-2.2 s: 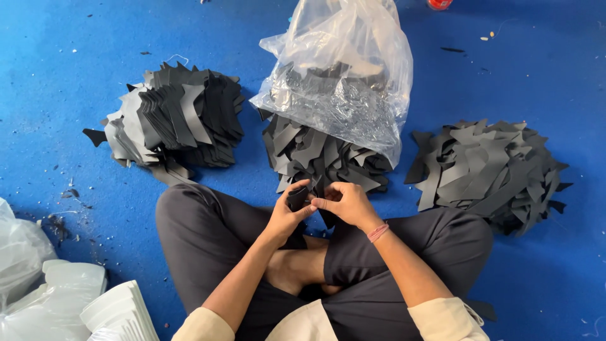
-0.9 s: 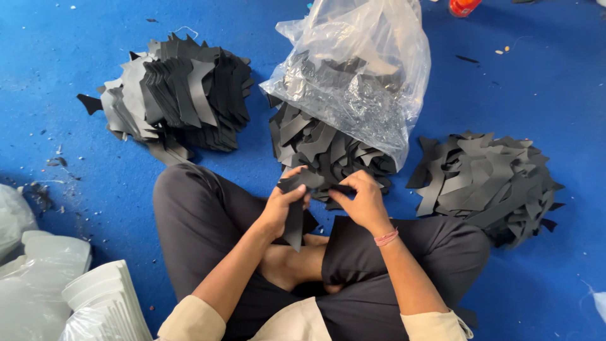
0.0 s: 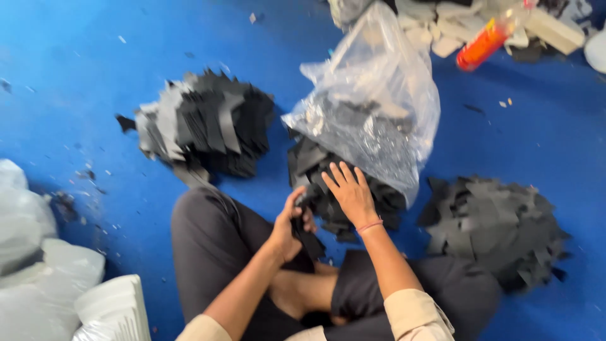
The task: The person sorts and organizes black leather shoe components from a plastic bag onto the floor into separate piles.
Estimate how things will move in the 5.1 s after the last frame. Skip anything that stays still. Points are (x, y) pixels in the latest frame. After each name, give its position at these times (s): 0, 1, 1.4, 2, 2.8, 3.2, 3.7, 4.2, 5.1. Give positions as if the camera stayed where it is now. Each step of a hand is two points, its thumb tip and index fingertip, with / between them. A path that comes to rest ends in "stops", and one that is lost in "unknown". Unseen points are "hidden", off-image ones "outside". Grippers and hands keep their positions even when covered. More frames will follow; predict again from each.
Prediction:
stack of black leather pieces: (303, 216) (290, 219) (287, 211) (303, 221) (289, 215) (286, 213) (300, 213) (315, 218) (306, 218)
curved black leather strip: hidden hidden hidden (329, 219) (319, 232) (303, 221) (306, 216) hidden hidden
black leather strip: hidden hidden hidden hidden (372, 242) (353, 262) (336, 266) (341, 252) (349, 231)
left hand: (300, 208)/(305, 191) (284, 199)/(286, 197) (298, 211)/(284, 197) (300, 202)/(305, 204) (272, 187)/(287, 191) (257, 188)/(278, 186) (292, 194)/(297, 186) (319, 221)/(325, 206) (316, 211)/(309, 193)
right hand: (339, 185)/(330, 171) (302, 233)/(296, 216) (307, 210)/(312, 196) (329, 191)/(336, 189) (353, 209)/(351, 203) (313, 237)/(318, 219) (303, 231)/(310, 205) (319, 219)/(336, 182) (339, 211)/(343, 200)

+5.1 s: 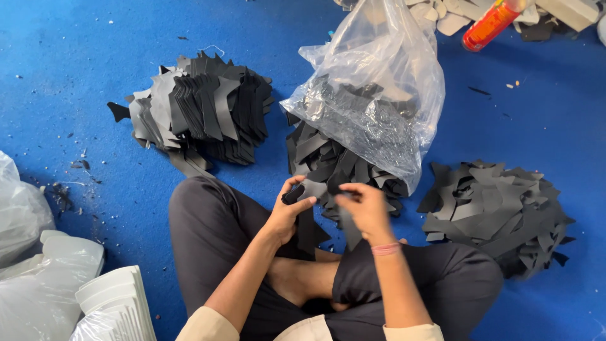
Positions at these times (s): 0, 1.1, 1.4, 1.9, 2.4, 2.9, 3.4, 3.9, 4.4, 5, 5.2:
stack of black leather pieces: (303, 207) (291, 197) (289, 197) (306, 203) (292, 194) (307, 204) (301, 200) (305, 201) (327, 234) (295, 202) (289, 201)
long dark leather strip: hidden (336, 174) (336, 174) (336, 174) (334, 177) (329, 209) (319, 208) hidden hidden hidden hidden
black leather strip: hidden hidden hidden hidden hidden hidden hidden hidden hidden (370, 183) (429, 169)
left hand: (314, 199)/(306, 181) (297, 186)/(293, 179) (292, 184)/(296, 174) (310, 197)/(310, 176) (300, 188)/(295, 172) (322, 205)/(319, 187) (320, 206)/(313, 184) (316, 199)/(318, 186) (337, 238)/(344, 223) (301, 188)/(297, 175) (299, 185)/(290, 177)
right hand: (337, 199)/(341, 188) (344, 214)/(334, 196) (346, 212)/(338, 207) (330, 202)/(339, 189) (338, 205)/(344, 198) (347, 203)/(339, 201) (325, 211)/(322, 198) (363, 185)/(368, 181) (393, 176)/(390, 170) (374, 176)/(376, 170) (436, 168)/(437, 167)

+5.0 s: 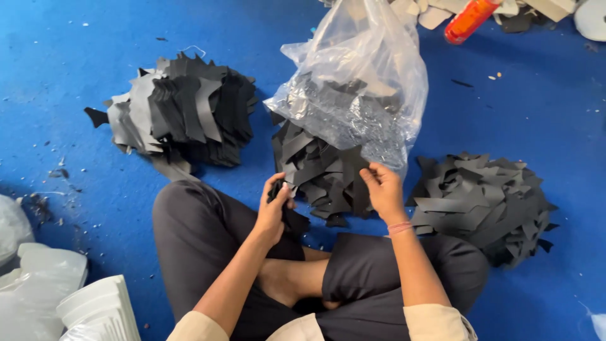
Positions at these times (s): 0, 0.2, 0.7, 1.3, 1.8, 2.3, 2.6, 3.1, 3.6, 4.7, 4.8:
stack of black leather pieces: (282, 201) (276, 200) (283, 210) (283, 195) (297, 201) (299, 204) (290, 204) (281, 195) (288, 194) stops
black leather strip: (357, 178) (416, 161) hidden hidden hidden hidden hidden hidden hidden hidden hidden
black leather strip: hidden hidden hidden (348, 185) (314, 202) hidden hidden hidden hidden hidden hidden
black leather strip: hidden hidden hidden hidden hidden (394, 160) (473, 180) hidden hidden hidden hidden
black leather strip: hidden hidden hidden hidden hidden hidden hidden (361, 191) (502, 175) hidden hidden
left hand: (287, 186)/(283, 173) (285, 183)/(275, 176) (273, 180)/(280, 184) (295, 187)/(292, 181) (314, 205)/(309, 188) (301, 197)/(299, 189) (290, 188)/(291, 181) (293, 185)/(291, 178) (301, 188)/(298, 180) (299, 189)/(293, 180) (301, 191)/(292, 177)
right hand: (361, 171)/(363, 165) (422, 159)/(424, 158) (388, 161)/(392, 158) (332, 187)/(340, 183) (315, 201)/(313, 202) (393, 162)/(394, 165) (468, 174)/(481, 175) (352, 193)/(361, 187) (490, 168)/(513, 159) (365, 183)/(365, 183) (358, 183)/(361, 183)

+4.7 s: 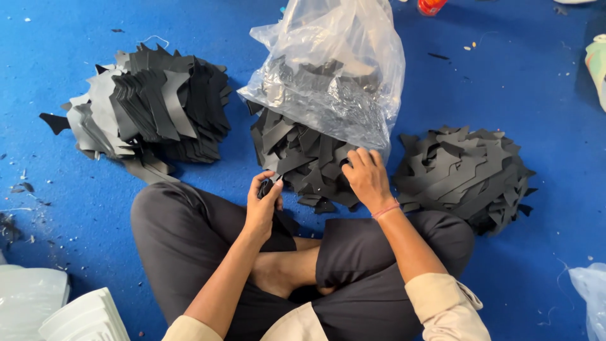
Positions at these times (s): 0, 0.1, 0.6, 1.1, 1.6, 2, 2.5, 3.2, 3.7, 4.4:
stack of black leather pieces: (267, 190) (269, 193) (273, 199) (268, 192) (266, 192) (263, 191) (271, 190) (278, 194) (286, 201) (280, 201)
black leather strip: hidden hidden hidden hidden hidden (315, 199) (315, 199) (311, 187) (308, 200) (301, 200)
left hand: (282, 184)/(275, 175) (284, 185)/(274, 172) (267, 183)/(267, 171) (275, 183)/(270, 172) (275, 180)/(275, 170) (273, 179)/(264, 167) (286, 184)/(280, 172) (294, 190)/(286, 175) (306, 201)/(303, 187) (302, 201)/(294, 199)
right hand: (347, 172)/(347, 172) (340, 172)/(343, 172) (315, 209)/(319, 194) (323, 203)/(322, 192) (299, 208)/(301, 195) (342, 182)/(346, 175) (326, 192)/(338, 172) (315, 204)/(314, 181) (310, 206)/(303, 191) (308, 203)/(310, 188)

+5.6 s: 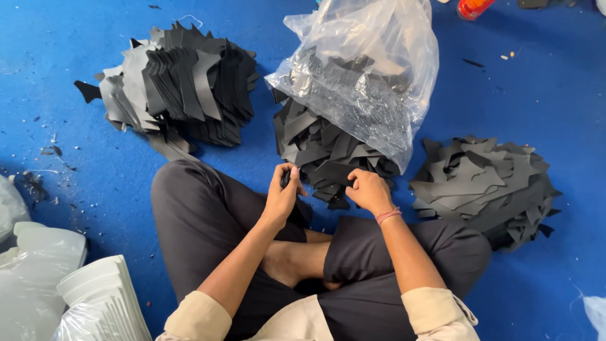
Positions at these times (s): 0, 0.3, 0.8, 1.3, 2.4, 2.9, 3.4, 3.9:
stack of black leather pieces: (286, 180) (286, 180) (287, 179) (290, 182) (289, 182) (302, 189) (300, 188) (298, 185)
wide black leather strip: (335, 173) (374, 169) (486, 179) (448, 158) (513, 202) stops
dark leather strip: hidden (346, 174) (346, 174) (346, 174) (346, 174) (334, 193) (325, 190) (320, 197)
left hand: (296, 171)/(297, 172) (302, 173)/(294, 168) (303, 172)/(298, 169) (308, 175)/(300, 176) (311, 180)/(300, 178) (322, 193)/(313, 183) (320, 195)/(313, 182) (310, 193)/(305, 174)
right hand: (348, 191)/(350, 181) (363, 176)/(363, 168) (465, 151)/(475, 151) (429, 151)/(447, 145) (361, 190)/(366, 178) (334, 202)/(327, 181) (319, 204)/(316, 175) (314, 194)/(310, 184)

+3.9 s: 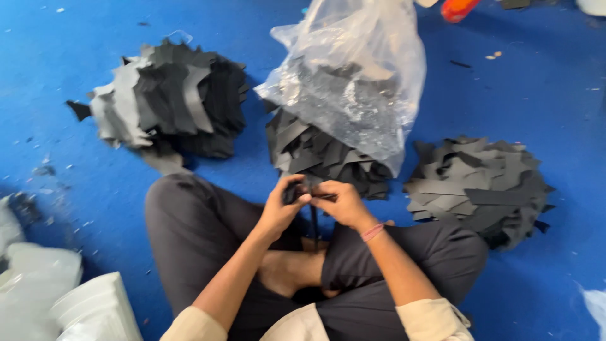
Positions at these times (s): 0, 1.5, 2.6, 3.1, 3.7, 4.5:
stack of black leather pieces: (292, 193) (276, 193) (281, 193) stops
left hand: (305, 200)/(299, 181) (285, 183)/(271, 167) (294, 188)/(287, 177) stops
right hand: (308, 201)/(304, 191) (338, 192)/(338, 169) (310, 180)/(320, 159) (323, 188)/(325, 186) (314, 201)/(323, 175) (296, 207)/(297, 197)

